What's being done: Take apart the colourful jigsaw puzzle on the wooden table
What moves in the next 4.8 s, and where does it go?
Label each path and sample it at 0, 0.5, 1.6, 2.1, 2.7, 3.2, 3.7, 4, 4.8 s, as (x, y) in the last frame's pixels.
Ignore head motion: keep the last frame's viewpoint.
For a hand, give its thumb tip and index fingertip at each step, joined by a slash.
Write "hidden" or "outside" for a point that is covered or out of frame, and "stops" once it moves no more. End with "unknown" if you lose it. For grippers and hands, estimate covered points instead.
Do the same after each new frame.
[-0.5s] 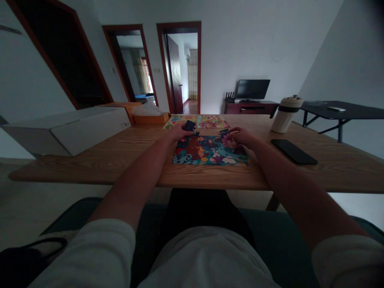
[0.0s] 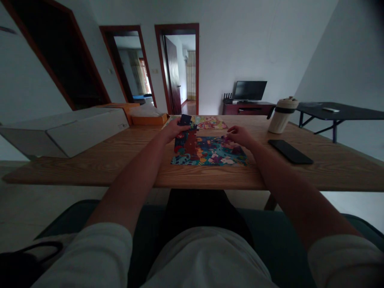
bunch of navy and red puzzle pieces: (187, 131) (194, 127) (209, 127) (210, 128) (208, 129) (208, 130) (205, 132) (206, 131) (218, 135)
left hand: (193, 128)/(190, 123) (199, 118)/(196, 112) (205, 132)/(203, 129) (203, 133)/(202, 130) (205, 131)/(204, 129) (207, 134)/(206, 132) (204, 134)/(204, 132) (205, 136)/(204, 131) (209, 145)/(207, 138)
right hand: (226, 136)/(227, 134) (210, 135)/(208, 131) (214, 131)/(214, 128) (215, 130)/(216, 130) (214, 132)/(211, 131) (211, 136)/(210, 135) (210, 137)/(209, 135) (212, 135)/(213, 134) (216, 140)/(219, 140)

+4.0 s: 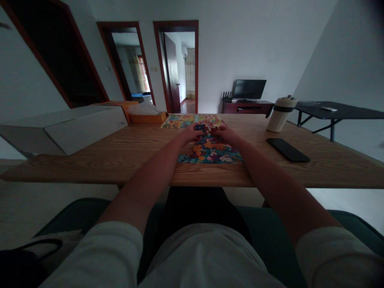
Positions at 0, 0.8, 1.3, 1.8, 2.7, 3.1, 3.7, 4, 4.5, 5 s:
bunch of navy and red puzzle pieces: (205, 130) (217, 133) (215, 136) (213, 139) (203, 138) (203, 139) (206, 134) (208, 133) (207, 135) (206, 136)
left hand: (205, 134)/(203, 129) (208, 143)/(206, 136) (199, 150)/(201, 142) unknown
right hand: (211, 134)/(212, 133) (215, 139)/(218, 139) (213, 142)/(214, 139) (212, 147)/(210, 142) (209, 142)/(207, 136) (209, 144)/(208, 139) (213, 137)/(211, 125) (211, 136)/(208, 126) (211, 139)/(205, 128) (211, 137)/(204, 130)

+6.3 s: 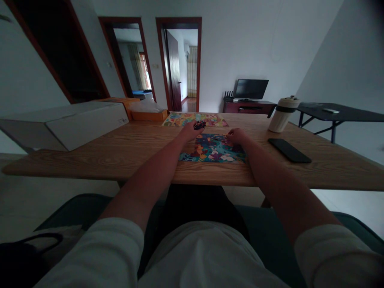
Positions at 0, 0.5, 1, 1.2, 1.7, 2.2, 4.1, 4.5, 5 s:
bunch of navy and red puzzle pieces: (199, 126) (201, 126) (201, 127) (201, 127) (201, 128) (202, 128) (199, 126) (203, 132) (205, 128)
orange-backed puzzle pieces: hidden hidden hidden hidden (221, 135) (222, 133) (233, 132) (213, 127) (210, 127)
left hand: (203, 130)/(201, 126) (204, 131)/(202, 127) (205, 132)/(203, 128) (204, 133)/(203, 127) (205, 133)/(204, 129) (205, 134)/(205, 129) (202, 131)/(200, 128) (208, 129)/(209, 130) (215, 134)/(214, 130)
right hand: (226, 136)/(228, 136) (222, 138)/(224, 137) (216, 141)/(216, 137) (214, 146)/(215, 141) (220, 136)/(219, 137) (223, 128)/(219, 126) (231, 136)/(229, 133) (212, 130)/(212, 125) (212, 127)/(212, 120)

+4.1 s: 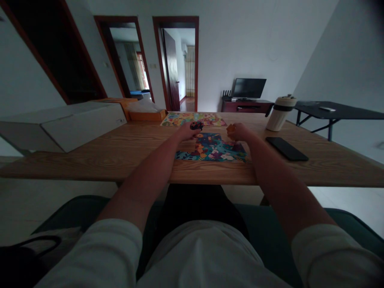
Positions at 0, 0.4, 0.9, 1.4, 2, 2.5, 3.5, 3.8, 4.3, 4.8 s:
bunch of navy and red puzzle pieces: (197, 126) (201, 131) (202, 127) (202, 128) (186, 134) (186, 137) (185, 137) (184, 136) (183, 136) (178, 135)
orange-backed puzzle pieces: (231, 131) (211, 126) (208, 127) (208, 130) hidden hidden hidden hidden hidden hidden
left hand: (200, 130)/(199, 128) (206, 129)/(208, 129) (213, 134)/(212, 130) (211, 135)/(209, 130) (185, 140)/(187, 133) (192, 131)/(190, 126) (186, 138)/(185, 134) (183, 133)/(184, 130) (177, 128)/(178, 130) (179, 129)/(177, 127)
right hand: (229, 135)/(228, 132) (210, 129)/(210, 124) (210, 127)/(210, 120) (214, 125)/(211, 117) (214, 148)/(212, 142) (213, 145)/(214, 141) (214, 137)/(214, 132) (213, 138)/(213, 132) (213, 138)/(213, 132) (231, 130)/(233, 132)

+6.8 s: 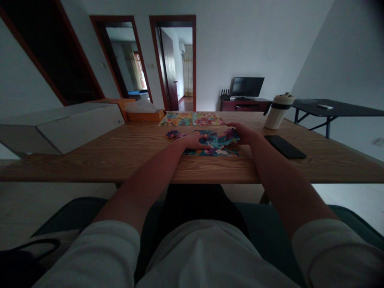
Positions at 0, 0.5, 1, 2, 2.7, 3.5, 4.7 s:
teal and magenta puzzle section: (226, 138) (225, 138) (224, 137) (219, 131) (220, 130) (219, 128) (216, 133)
left hand: (211, 148)/(208, 138) (210, 145)/(207, 138) (218, 149)/(216, 138) (210, 140)/(213, 127) (214, 140)/(216, 131) (210, 129)/(216, 126) (215, 131)/(220, 124)
right hand: (225, 125)/(224, 132) (224, 125)/(221, 130) (224, 125)/(223, 127) (219, 130)/(219, 126) (215, 126)/(213, 124) (215, 126)/(215, 127) (213, 128)/(215, 136)

